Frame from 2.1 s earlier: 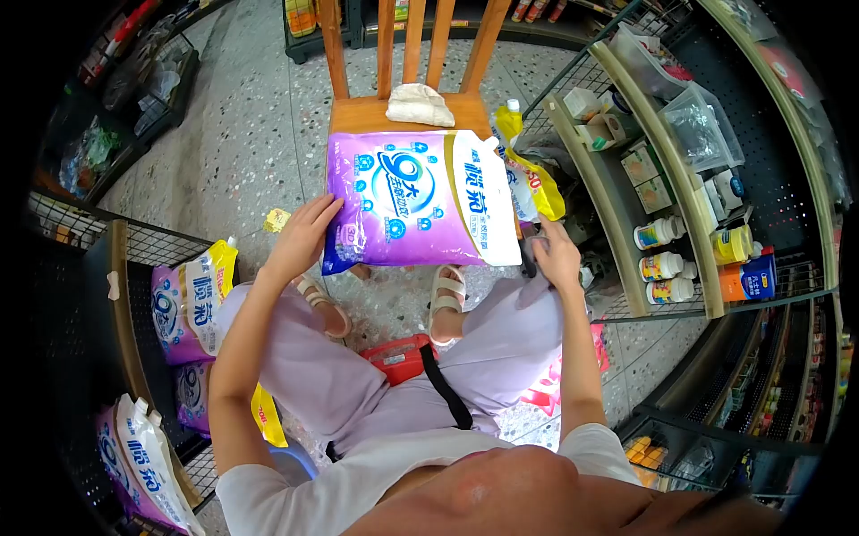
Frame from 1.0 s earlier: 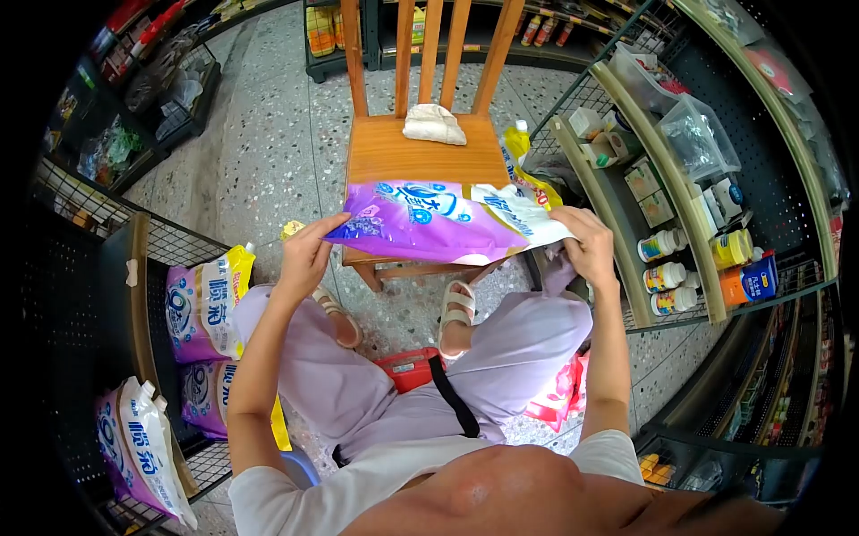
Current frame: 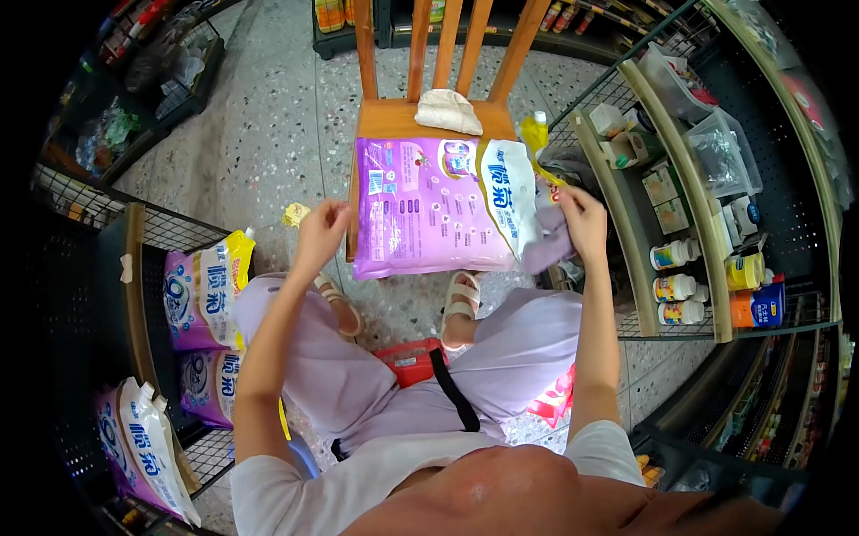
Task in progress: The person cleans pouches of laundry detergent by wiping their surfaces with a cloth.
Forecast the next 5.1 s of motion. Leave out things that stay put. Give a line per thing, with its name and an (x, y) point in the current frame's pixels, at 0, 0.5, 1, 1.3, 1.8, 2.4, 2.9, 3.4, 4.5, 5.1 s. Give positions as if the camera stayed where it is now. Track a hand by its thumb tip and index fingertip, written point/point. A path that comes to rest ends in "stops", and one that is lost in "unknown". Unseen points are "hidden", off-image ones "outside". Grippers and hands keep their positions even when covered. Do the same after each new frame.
purple and white detergent pouch: (444, 206) (447, 203) (450, 192) (444, 209) (437, 206) (429, 206) (423, 200) (423, 202) (427, 210) (431, 209)
grey-purple wiping cloth: (550, 241) (510, 281) (516, 273) (518, 280) (469, 230) (359, 270) (359, 243) (362, 203) (367, 189) (363, 243)
left hand: (350, 211)/(346, 209) (375, 237)/(381, 252) (379, 209)/(381, 221) (357, 256)/(356, 270) (355, 230)/(361, 244) (367, 280)/(377, 292) stops
right hand: (562, 197)/(563, 190) (502, 264)/(506, 238) (524, 234)/(519, 219) (515, 270)/(518, 249) (472, 229)/(477, 206) (370, 282)/(356, 265) (361, 238)/(349, 226) (355, 190)/(345, 177) (356, 166)/(352, 154) (364, 241)/(354, 223)

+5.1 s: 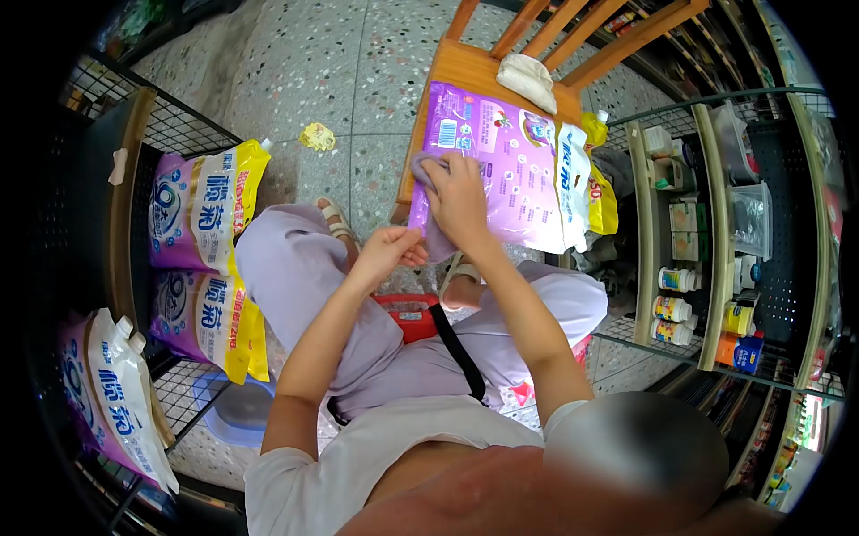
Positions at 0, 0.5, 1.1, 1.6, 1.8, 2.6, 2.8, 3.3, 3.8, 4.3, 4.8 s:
grey-purple wiping cloth: (429, 188) (423, 229) (487, 232) (457, 207) (459, 188) (466, 135) (465, 123) (465, 108) (473, 152) (473, 194) (468, 234)
left hand: (416, 229)/(424, 245) (417, 239)/(423, 247) (452, 240)/(453, 250) (453, 235)/(455, 252) (453, 236)/(455, 250) (457, 237)/(464, 248) (456, 238)/(463, 249) (456, 237)/(463, 248) (453, 236)/(460, 246) (448, 235)/(452, 250) (450, 241)/(455, 248)
right hand: (431, 185)/(427, 164) (430, 246)/(425, 223) (488, 248)/(493, 225) (465, 218)/(464, 194) (464, 198)/(464, 174) (464, 99)/(466, 85) (464, 88)/(468, 78) (469, 78)/(473, 71) (477, 120)/(480, 103) (474, 197)/(479, 174) (467, 249)/(474, 226)

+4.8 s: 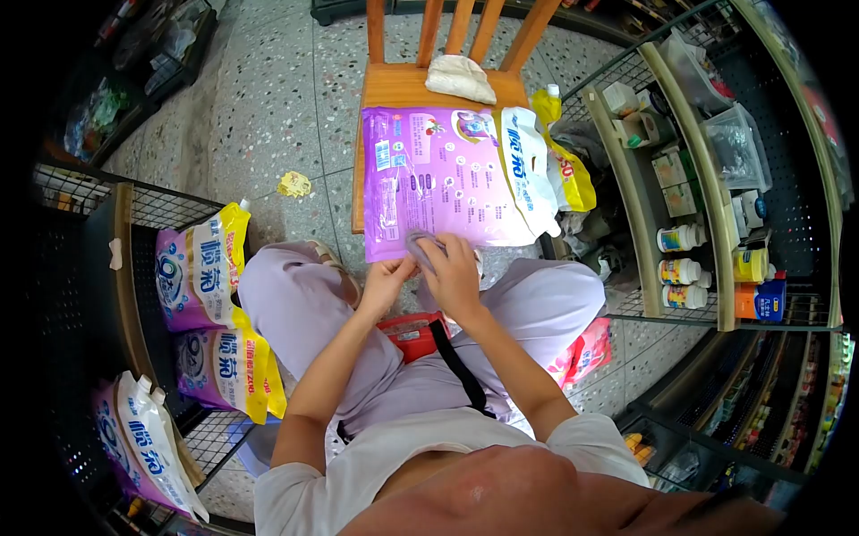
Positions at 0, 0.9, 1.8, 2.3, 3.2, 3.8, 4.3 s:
grey-purple wiping cloth: (420, 248) (447, 239) (437, 167) (430, 145) (432, 160) (451, 208) (457, 243)
left hand: (413, 258)/(421, 263) (437, 250)/(447, 263) (444, 250)/(454, 270) (444, 251)/(458, 261) (443, 249)/(455, 262) (440, 255)/(450, 264) (439, 248)/(449, 265)
right hand: (424, 263)/(423, 240) (451, 254)/(452, 231) (435, 146)/(435, 127) (422, 111)/(427, 102) (430, 129)/(431, 114) (451, 210)/(455, 188) (457, 256)/(463, 237)

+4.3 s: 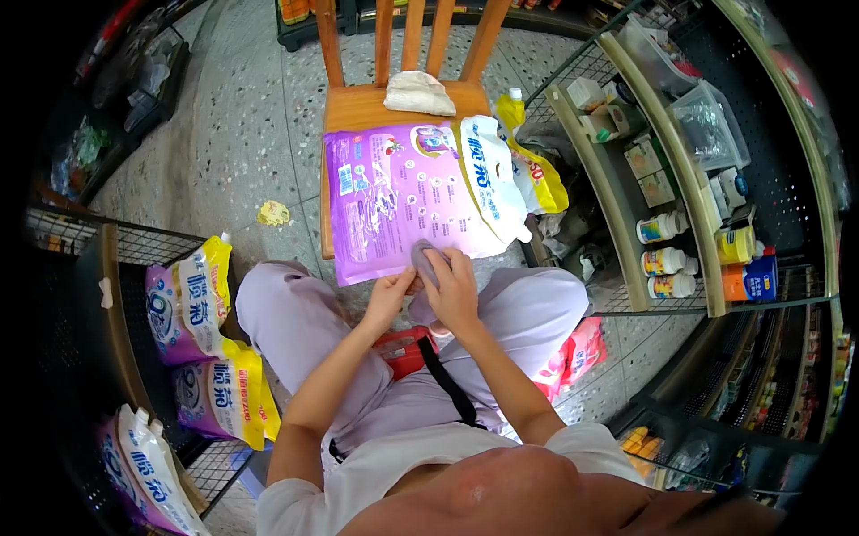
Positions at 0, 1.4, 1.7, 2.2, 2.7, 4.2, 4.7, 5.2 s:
grey-purple wiping cloth: (424, 260) (428, 194) (420, 172) (417, 156) (411, 152) (442, 255) (482, 265) (453, 224)
left hand: (410, 266)/(422, 281) (437, 267)/(447, 281) (440, 265)/(450, 280) (439, 263)/(453, 274) (439, 263)/(452, 272) (433, 267)/(445, 278) (456, 266)/(466, 277) (454, 262)/(463, 277)
right hand: (425, 272)/(430, 253) (429, 198)/(431, 175) (416, 157)/(418, 136) (407, 122)/(413, 113) (403, 124)/(412, 116) (444, 266)/(449, 242) (485, 267)/(494, 249) (456, 239)/(458, 214)

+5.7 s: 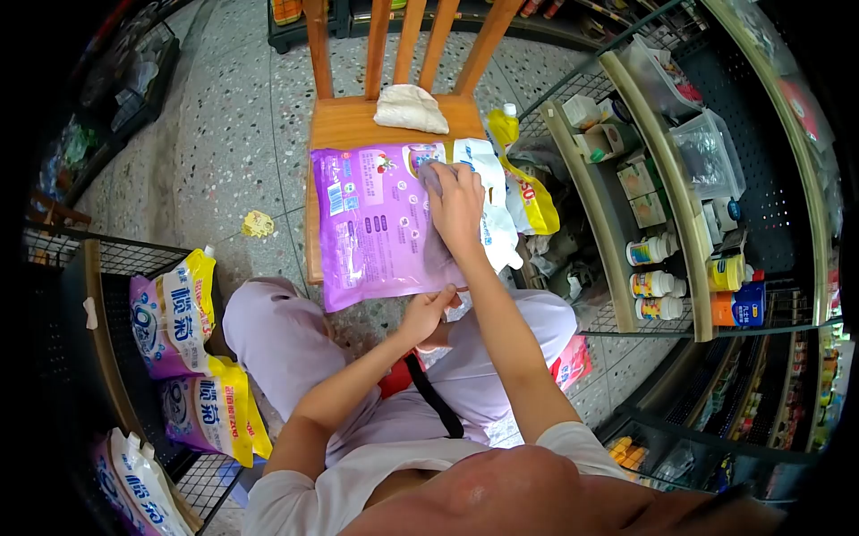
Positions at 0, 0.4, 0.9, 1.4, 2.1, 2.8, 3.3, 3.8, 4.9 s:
grey-purple wiping cloth: (435, 205) (426, 182) (423, 169) (432, 197) (444, 270) (475, 270) (458, 236) (447, 198) (449, 180)
left hand: (450, 287)/(458, 304) (450, 287)/(464, 295) (450, 284)/(460, 302) (445, 289)/(457, 300) (436, 298)/(444, 302) (456, 286)/(466, 295) (454, 297)/(460, 304) (461, 288)/(470, 306) (458, 287)/(468, 307)
right hand: (431, 186)/(435, 166) (421, 146)/(426, 135) (416, 137)/(422, 126) (430, 178)/(435, 160) (445, 282)/(450, 260) (475, 279)/(482, 259) (456, 234)/(462, 210) (445, 162)/(452, 148) (448, 152)/(456, 136)

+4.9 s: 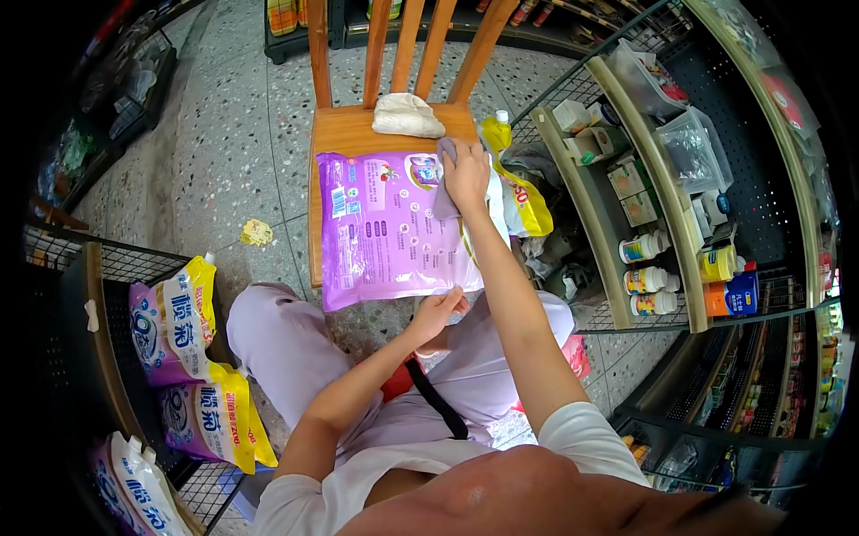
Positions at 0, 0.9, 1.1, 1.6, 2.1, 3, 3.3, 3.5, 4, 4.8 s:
grey-purple wiping cloth: (446, 185) (460, 242) (462, 255) (480, 251) (472, 258) (472, 243) (473, 233) (473, 219) (474, 196) (495, 252)
left hand: (457, 288)/(467, 307) (449, 300)/(457, 299) (451, 304)/(462, 300) (444, 301)/(449, 309) (405, 287)/(417, 298) (443, 295)/(448, 305) stops
right hand: (444, 158)/(452, 142) (458, 253)/(467, 230) (460, 268)/(470, 245) (478, 255)/(490, 238) (475, 259)/(481, 240) (480, 225)/(479, 209) (482, 204)/(483, 190) (483, 188)/(486, 175) (488, 168)/(491, 158) (501, 250)/(512, 235)

